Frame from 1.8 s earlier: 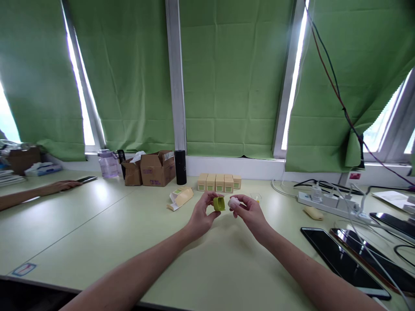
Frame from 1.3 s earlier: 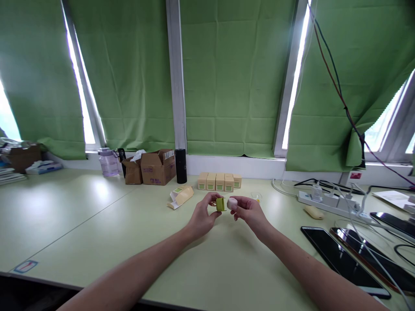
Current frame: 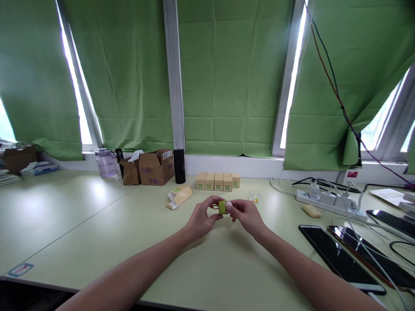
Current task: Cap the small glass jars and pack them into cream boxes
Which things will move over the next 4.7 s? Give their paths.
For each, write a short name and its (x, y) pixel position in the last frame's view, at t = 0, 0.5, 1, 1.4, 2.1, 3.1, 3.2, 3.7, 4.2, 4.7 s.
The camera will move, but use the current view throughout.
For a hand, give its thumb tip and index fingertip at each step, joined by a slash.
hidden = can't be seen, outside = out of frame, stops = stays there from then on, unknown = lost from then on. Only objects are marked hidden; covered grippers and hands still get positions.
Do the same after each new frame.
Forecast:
white inner cap: (229, 207) (227, 208) (225, 208) (225, 210) (224, 209) (222, 208) (221, 208) (220, 208) (220, 208) (224, 208)
left hand: (221, 216)/(224, 202) (224, 215)/(224, 201) (224, 208)/(229, 205) (224, 208)/(229, 212) (225, 208)/(227, 194) (225, 206)/(227, 196) (225, 205)/(226, 194) (228, 210)/(228, 199) (228, 209)/(229, 201) (224, 204)/(227, 197)
right hand: (225, 206)/(224, 209) (224, 204)/(224, 202) (227, 214)/(225, 199) (226, 215)/(221, 203) (226, 212)/(220, 202) (228, 211)/(219, 203) (227, 211)/(219, 202) (227, 214)/(218, 205) (227, 213)/(219, 206) (228, 215)/(222, 201)

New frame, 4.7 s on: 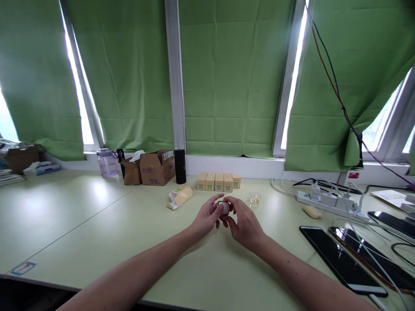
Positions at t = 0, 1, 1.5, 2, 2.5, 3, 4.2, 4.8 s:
green jar cap with loop: (223, 206) (224, 208) (219, 199) (218, 198) (219, 198) (216, 197) (217, 197) (220, 200)
small clear glass jar: (255, 200) (255, 200) (255, 200) (254, 200) (249, 201) (245, 193) (225, 207) (225, 209)
left hand: (225, 204)/(227, 198) (219, 212)/(228, 201) (220, 204)/(219, 196) (219, 198)/(219, 197) (219, 199)/(220, 198) (217, 197)/(218, 198) (217, 198)/(218, 196) (222, 202)/(221, 200)
right hand: (229, 215)/(223, 201) (229, 200)/(227, 203) (243, 194)/(244, 192) (257, 205)/(256, 193) (252, 205)/(253, 192) (247, 191)/(243, 191) (230, 204)/(228, 199) (228, 208)/(227, 200)

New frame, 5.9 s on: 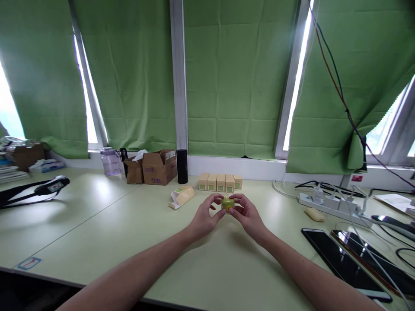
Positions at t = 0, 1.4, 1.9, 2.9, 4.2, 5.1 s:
green jar cap with loop: (228, 204) (227, 206) (224, 212) stops
small clear glass jar: (228, 209) (226, 212) (224, 219) stops
cream cardboard box: (184, 197) (184, 197) (184, 197) (185, 197) (241, 191) (226, 201)
left hand: (226, 210)/(224, 200) (228, 214)/(224, 199) (223, 219)/(222, 207) (187, 196)/(184, 183) (222, 203)/(226, 185) (220, 206)/(223, 199)
right hand: (229, 209)/(230, 201) (231, 211)/(235, 193) (237, 203)/(238, 195) (236, 202)/(238, 195) (235, 200)/(243, 189) (239, 212)/(231, 207)

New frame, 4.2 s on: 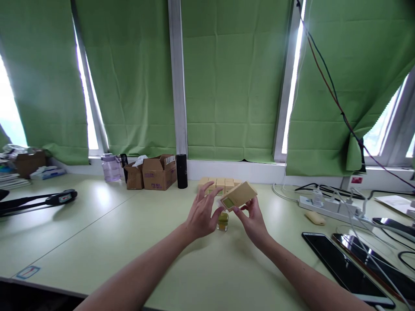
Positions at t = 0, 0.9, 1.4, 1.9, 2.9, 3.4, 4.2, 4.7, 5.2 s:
cream cardboard box: (238, 196) (223, 206) (216, 206) (220, 194) (225, 197) (223, 198) (227, 200) (225, 198) (224, 197)
left hand: (221, 208)/(224, 190) (218, 211)/(221, 204) (223, 213)/(214, 195) (217, 197)/(213, 186) (225, 212)/(225, 196) (223, 207)/(224, 196) (230, 222)/(227, 192) (226, 211)/(225, 196) (223, 205)/(224, 197)
right hand: (234, 205)/(241, 193) (237, 217)/(229, 212) (238, 216)/(239, 199) (236, 214)/(236, 196) (235, 209)/(231, 196) (231, 212)/(229, 196) (233, 206)/(233, 194) (235, 207)/(231, 196) (235, 209)/(230, 198)

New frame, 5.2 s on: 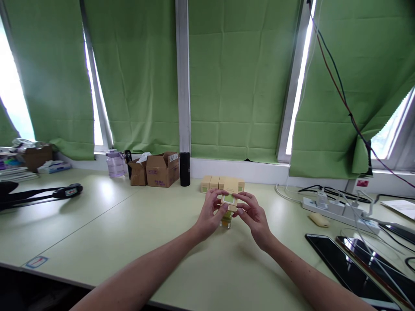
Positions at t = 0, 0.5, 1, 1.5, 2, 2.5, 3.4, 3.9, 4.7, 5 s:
green jar cap with loop: (227, 215) (227, 215) (227, 215) (227, 215) (227, 215) (227, 215) (237, 212) (237, 212) (238, 199) (241, 198)
small clear glass jar: (226, 224) (226, 224) (226, 224) (226, 224) (226, 224) (226, 224) (236, 219) (237, 220) (232, 200) (234, 200)
cream cardboard box: (230, 195) (229, 195) (229, 195) (232, 187) (224, 187) (214, 185) (222, 210) (222, 212) (229, 221) (230, 221)
left hand: (228, 204)/(228, 196) (226, 202)/(227, 197) (219, 198)/(228, 194) (225, 205)/(228, 192) (224, 202)/(218, 185) (215, 194)/(209, 182) (219, 208)/(217, 194) (220, 201)/(222, 197) (225, 209)/(231, 201) (220, 210)/(229, 202)
right hand: (240, 208)/(235, 196) (236, 208)/(232, 197) (237, 205)/(233, 195) (237, 206)/(233, 194) (234, 219)/(228, 200) (232, 219)/(227, 201) (242, 218)/(240, 211) (241, 217)/(238, 210) (239, 206)/(240, 193) (241, 204)/(242, 193)

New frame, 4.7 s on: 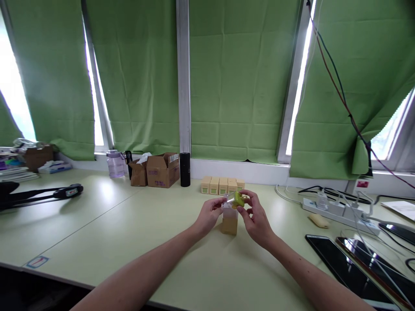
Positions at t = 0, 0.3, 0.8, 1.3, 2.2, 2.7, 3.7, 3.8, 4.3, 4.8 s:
green jar cap with loop: (239, 200) (241, 199) (236, 205) (233, 209) (230, 216) (230, 218) (230, 218) (230, 218) (230, 218) hidden
small clear glass jar: (232, 200) (235, 201) (231, 207) (231, 214) hidden hidden hidden hidden hidden hidden
right hand: (239, 206)/(240, 194) (242, 204)/(242, 194) (238, 210)/(238, 199) (237, 216)/(234, 208) (235, 213)/(232, 216) (242, 205)/(235, 205) (241, 206)/(241, 200) (241, 206)/(241, 200) (240, 208)/(241, 200) (235, 210)/(237, 203)

